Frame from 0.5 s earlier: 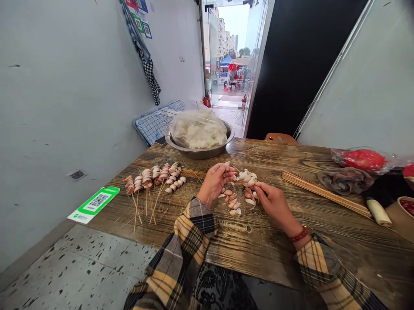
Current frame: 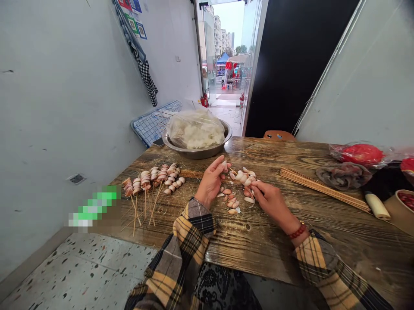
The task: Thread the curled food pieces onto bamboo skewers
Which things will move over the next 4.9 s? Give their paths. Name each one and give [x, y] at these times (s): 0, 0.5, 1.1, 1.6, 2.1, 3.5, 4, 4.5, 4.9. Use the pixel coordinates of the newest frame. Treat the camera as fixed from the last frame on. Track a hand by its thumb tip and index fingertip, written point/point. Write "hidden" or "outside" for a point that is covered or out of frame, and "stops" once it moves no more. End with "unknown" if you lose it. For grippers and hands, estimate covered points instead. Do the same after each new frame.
white garlic clove: [224, 164] [227, 166] [229, 166] [226, 165] [227, 165] [229, 166] [230, 166] [239, 170] [241, 166]
left hand: [226, 166]/[225, 157] [225, 166]/[226, 162] [229, 165]/[231, 168] [226, 164]/[228, 166] [227, 165]/[228, 167] [229, 165]/[230, 168] [231, 166]/[235, 170] [239, 169]/[242, 174] [238, 167]/[245, 169]

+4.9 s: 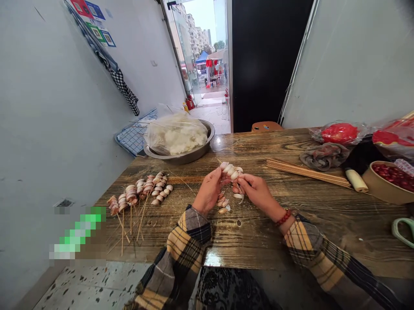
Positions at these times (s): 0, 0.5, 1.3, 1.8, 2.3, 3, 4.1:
white garlic clove: [224, 166] [226, 166] [230, 164] [224, 169] [221, 175] stops
left hand: [220, 168]/[229, 168] [217, 167]/[224, 169] [217, 190]/[218, 192] [214, 169]/[212, 173] [217, 172]/[216, 168] [213, 170]/[213, 167] [213, 169]/[215, 167]

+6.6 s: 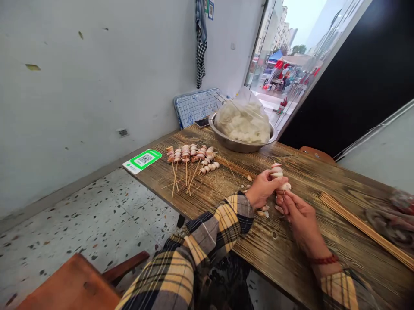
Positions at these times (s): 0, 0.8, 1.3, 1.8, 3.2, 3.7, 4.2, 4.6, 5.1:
bamboo skewer with garlic cloves: [280, 179] [276, 182] [275, 180] [274, 183] [270, 179] [238, 162] [217, 160] [218, 153] [218, 153]
left hand: [290, 180]/[283, 177] [287, 175]/[283, 178] [278, 165]/[280, 169] [276, 167]/[277, 172] [264, 161]/[265, 171] unknown

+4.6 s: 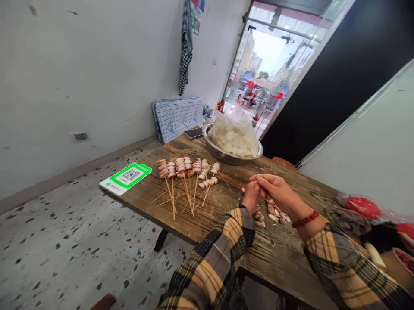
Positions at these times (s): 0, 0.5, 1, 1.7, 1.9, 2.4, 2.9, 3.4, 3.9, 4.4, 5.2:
pile of loose garlic cloves: [271, 214] [271, 214] [271, 214] [270, 199] [273, 196] [269, 198] [268, 204] stops
bundle of bamboo skewers: [333, 224] [333, 224] [333, 224] [333, 224] [333, 224] [335, 221] [326, 219] [324, 223] stops
left hand: [270, 184]/[273, 184] [261, 174]/[264, 175] [251, 213]/[249, 185] [268, 190]/[264, 177] [271, 190]/[268, 178] [270, 182]/[263, 175] [271, 181]/[266, 177] [304, 209]/[297, 211] [296, 212]/[291, 211] [295, 210]/[291, 210] [310, 211]/[302, 215]
right hand: [255, 178]/[250, 182] [317, 215]/[310, 225] [288, 229]/[292, 206] [278, 188]/[279, 180] [287, 187]/[284, 180] [307, 203]/[311, 198] [304, 202]/[302, 202] [298, 209]/[297, 212] [297, 212]/[297, 215] [298, 211]/[298, 214] [303, 213]/[301, 214]

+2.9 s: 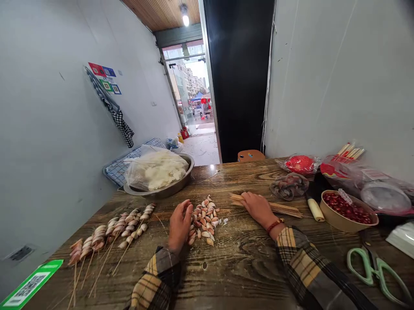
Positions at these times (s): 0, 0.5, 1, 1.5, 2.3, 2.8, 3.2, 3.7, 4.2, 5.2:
bare bamboo skewer: hidden hidden hidden [231, 216] [227, 218] [225, 219] [186, 237] [166, 241] [189, 253] [226, 213]
bundle of bamboo skewers: [268, 206] [265, 212] [266, 215] [266, 214] [268, 214] [269, 215] [280, 213] [280, 206] [270, 202] [270, 202]
left hand: [191, 206]/[192, 201] [234, 213]/[232, 218] [228, 221]/[226, 222] [225, 220]/[223, 221] [223, 219]/[217, 229] [217, 226]/[211, 237] [156, 261]/[155, 272] [145, 272]/[144, 284] [185, 262]/[184, 274] [199, 255]/[199, 246]
right hand: [243, 201]/[244, 200] [235, 215]/[239, 216] [231, 219]/[240, 219] [231, 218]/[240, 218] [230, 220]/[240, 217] [234, 220]/[244, 217] [245, 209]/[253, 209] [251, 205]/[248, 198] unknown

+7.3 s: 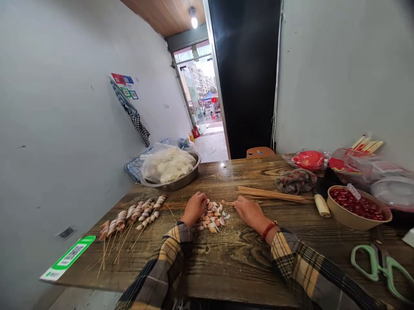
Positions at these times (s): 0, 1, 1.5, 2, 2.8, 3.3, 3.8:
bare bamboo skewer: [229, 203] [205, 199] [211, 198] [211, 201] [212, 200] [210, 202] [217, 196]
small garlic clove: hidden [199, 201] [206, 202] [207, 202] [208, 201] [207, 203] [199, 199]
left hand: [206, 199]/[206, 204] [201, 202]/[201, 204] [207, 203]/[207, 206] [207, 204]/[209, 212] [208, 206]/[214, 200] [209, 205]/[210, 207] [200, 201]/[200, 204]
right hand: [235, 205]/[234, 209] [203, 202]/[204, 200] [210, 202]/[212, 201] [212, 204]/[214, 206] [210, 203]/[212, 207] [208, 202]/[217, 214] [218, 199]/[220, 204]

